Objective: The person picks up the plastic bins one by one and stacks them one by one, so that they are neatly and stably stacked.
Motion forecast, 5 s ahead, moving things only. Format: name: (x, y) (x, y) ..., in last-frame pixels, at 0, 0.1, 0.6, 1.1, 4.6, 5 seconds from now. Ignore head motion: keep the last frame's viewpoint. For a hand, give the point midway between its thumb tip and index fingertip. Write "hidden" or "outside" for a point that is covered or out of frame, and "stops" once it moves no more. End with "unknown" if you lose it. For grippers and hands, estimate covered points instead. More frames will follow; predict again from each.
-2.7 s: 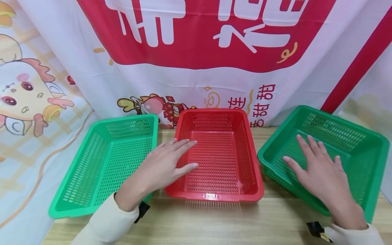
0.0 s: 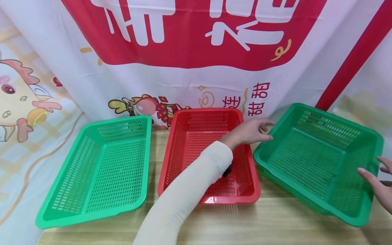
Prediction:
dark green plastic basket: (318, 161) (318, 161) (318, 161) (318, 161) (289, 151) (270, 148)
left hand: (270, 131) (270, 132) (270, 131) (270, 132) (236, 127) (214, 127)
right hand: (368, 163) (366, 163) (364, 165) (367, 166) (349, 133) (323, 126)

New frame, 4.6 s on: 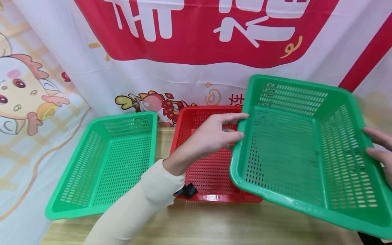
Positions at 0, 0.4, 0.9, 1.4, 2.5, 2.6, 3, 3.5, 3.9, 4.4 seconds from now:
dark green plastic basket: (300, 151) (280, 147) (250, 140) (228, 139) (216, 142) (216, 142) (216, 145) (217, 148) (215, 149) (215, 151)
left hand: (244, 126) (221, 125) (195, 124) (175, 126) (168, 132) (168, 132) (169, 135) (170, 138) (170, 139) (170, 142)
right hand: (362, 134) (335, 126) (299, 120) (276, 118) (258, 121) (257, 122) (256, 125) (255, 128) (253, 131) (251, 133)

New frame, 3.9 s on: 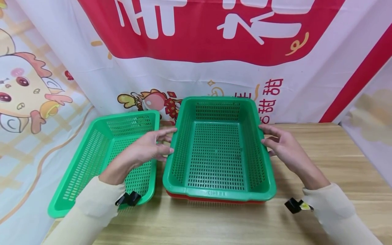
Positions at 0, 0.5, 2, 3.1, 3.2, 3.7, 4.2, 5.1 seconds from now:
left hand: (172, 139) (172, 141) (175, 143) (175, 145) (175, 145) (176, 145) (176, 145) (168, 146)

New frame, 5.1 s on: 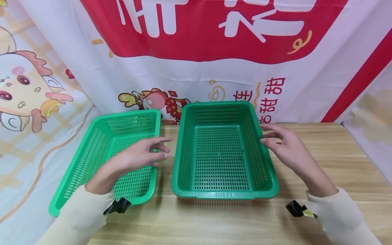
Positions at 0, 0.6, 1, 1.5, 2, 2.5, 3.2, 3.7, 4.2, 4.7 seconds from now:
light green plastic basket: (112, 161) (112, 161) (112, 161) (112, 161) (112, 161) (112, 161) (111, 162) (109, 163) (109, 164) (104, 167)
left hand: (169, 146) (154, 147) (141, 149) (118, 149) (98, 149) (79, 149) (74, 151) (73, 152) (73, 154) (66, 157)
right hand: (257, 131) (234, 136) (217, 141) (188, 145) (161, 145) (147, 149) (146, 150) (146, 151) (149, 152) (151, 152)

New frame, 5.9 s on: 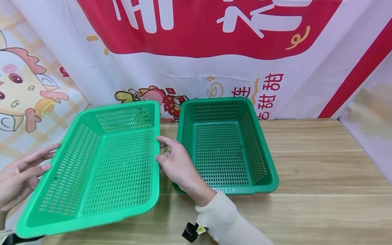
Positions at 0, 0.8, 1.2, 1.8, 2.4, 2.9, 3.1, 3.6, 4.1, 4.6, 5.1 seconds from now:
light green plastic basket: (102, 166) (110, 158) (121, 154) (151, 147) (184, 140) (205, 138) (212, 138) (220, 137) (222, 141) (222, 144) (222, 145)
left hand: (53, 154) (54, 142) (59, 135) (89, 128) (127, 122) (150, 119) (156, 118) (165, 118) (169, 121) (173, 126) (175, 129)
right hand: (153, 145) (165, 135) (177, 130) (206, 123) (235, 119) (255, 118) (261, 119) (268, 119) (267, 123) (264, 129) (263, 131)

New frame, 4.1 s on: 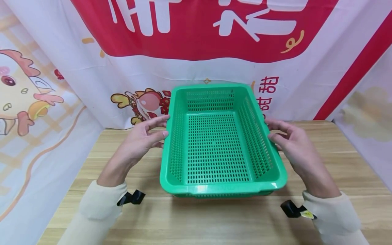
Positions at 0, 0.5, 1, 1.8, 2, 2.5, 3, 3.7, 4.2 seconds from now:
left hand: (166, 124) (170, 129) (171, 132) (172, 134) stops
right hand: (263, 125) (260, 131) (260, 133) (258, 135) (258, 135) (257, 136) (257, 137) stops

